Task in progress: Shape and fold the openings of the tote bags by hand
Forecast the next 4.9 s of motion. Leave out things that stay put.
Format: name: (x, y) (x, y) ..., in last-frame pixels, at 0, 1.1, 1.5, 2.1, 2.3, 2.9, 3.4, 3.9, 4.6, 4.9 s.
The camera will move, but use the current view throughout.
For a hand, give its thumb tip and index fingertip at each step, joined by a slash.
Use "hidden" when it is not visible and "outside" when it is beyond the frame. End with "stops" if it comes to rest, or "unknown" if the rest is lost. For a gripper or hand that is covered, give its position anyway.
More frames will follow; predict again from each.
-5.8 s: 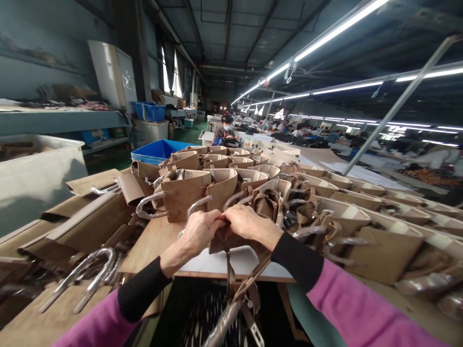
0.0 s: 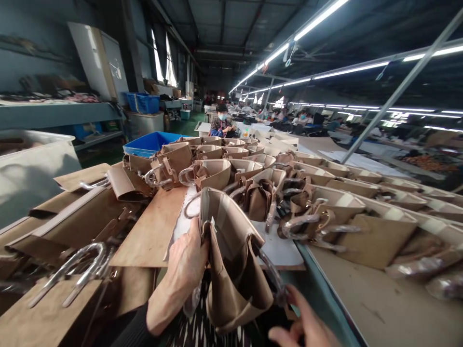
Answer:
tan tote bag with wrapped handles: (231, 260) (217, 237) (218, 231) (214, 230) (209, 231) (215, 232) (233, 236) (234, 234) (231, 233) (230, 231)
left hand: (203, 235)/(202, 232) (187, 262)/(182, 245) (189, 250)/(186, 239) (192, 260)/(187, 245) (184, 253)/(175, 233) (210, 208)/(213, 209) (226, 206)/(225, 212) (227, 205)/(225, 212) (223, 204)/(223, 209) (222, 203)/(222, 208)

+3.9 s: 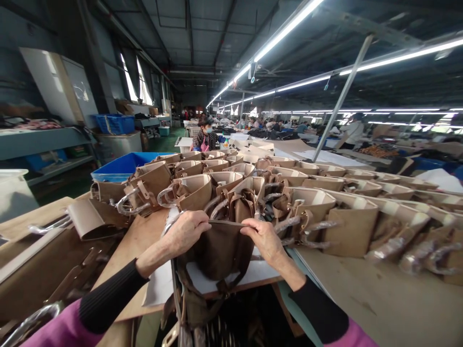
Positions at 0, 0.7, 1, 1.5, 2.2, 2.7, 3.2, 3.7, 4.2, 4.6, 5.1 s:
left hand: (208, 225)/(207, 233) (204, 225)/(205, 230) (204, 224)/(204, 230) (185, 241)/(196, 222) (200, 226)/(208, 231) (203, 223)/(204, 229) (206, 223)/(208, 229) (204, 223)/(205, 229) (203, 222)/(203, 226) (195, 224)/(199, 221) (198, 223)/(200, 229)
right hand: (244, 228)/(241, 233) (229, 223)/(230, 230) (222, 221)/(223, 228) (224, 224)/(227, 228) (233, 224)/(237, 228) (231, 222)/(235, 227) (232, 222)/(235, 228) (231, 222)/(235, 228) (224, 220)/(223, 222) (217, 220)/(220, 224) (208, 220)/(207, 220)

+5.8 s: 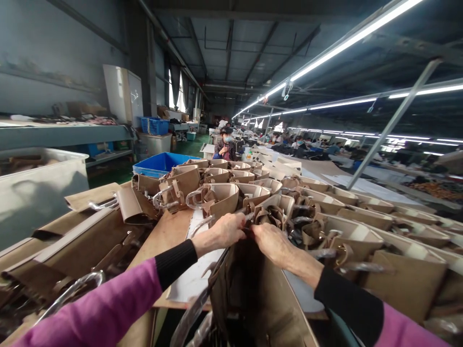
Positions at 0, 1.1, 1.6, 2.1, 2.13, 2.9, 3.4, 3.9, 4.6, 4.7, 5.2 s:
tan tote bag with wrapped handles: (250, 281) (261, 281) (256, 274) (253, 271) (253, 271) (253, 269) (254, 269) (253, 269) stops
left hand: (243, 237)/(244, 230) (252, 253)/(253, 244) (254, 243)/(251, 250) (255, 244)/(250, 249) (255, 244)/(250, 249) (256, 245)/(251, 250) (235, 247)/(236, 242) (239, 243)/(240, 245) (235, 245)/(240, 246) (236, 244)/(241, 244) (235, 242)/(239, 240)
right hand: (257, 234)/(254, 239) (284, 250)/(285, 259) (272, 241)/(274, 248) (261, 242)/(260, 248) (261, 242)/(261, 248) (261, 242)/(267, 250) (262, 239)/(267, 250) (249, 240)/(249, 248) (252, 245)/(255, 248) stops

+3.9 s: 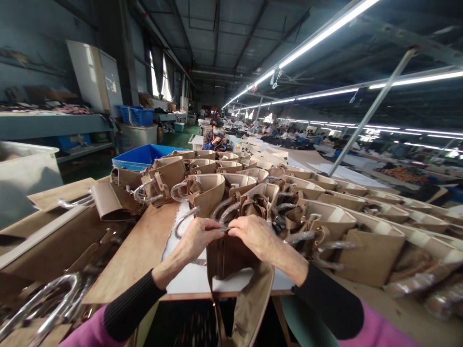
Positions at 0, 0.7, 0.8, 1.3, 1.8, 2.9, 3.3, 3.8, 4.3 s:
right hand: (232, 230)/(233, 237) (236, 234)/(239, 237) (236, 234)/(239, 236) (235, 233)/(239, 234) (236, 231)/(238, 234) (237, 231)/(238, 232) stops

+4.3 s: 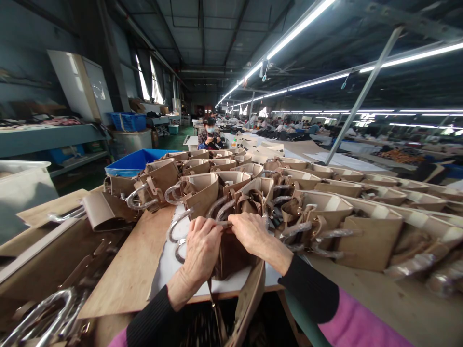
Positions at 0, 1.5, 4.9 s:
tan tote bag with wrapped handles: (233, 256) (228, 259) (209, 288)
left hand: (221, 231)/(223, 234) (215, 233)/(217, 237) (198, 253)/(198, 261)
right hand: (232, 226)/(233, 229) (218, 228)/(221, 235) (240, 328)/(248, 285)

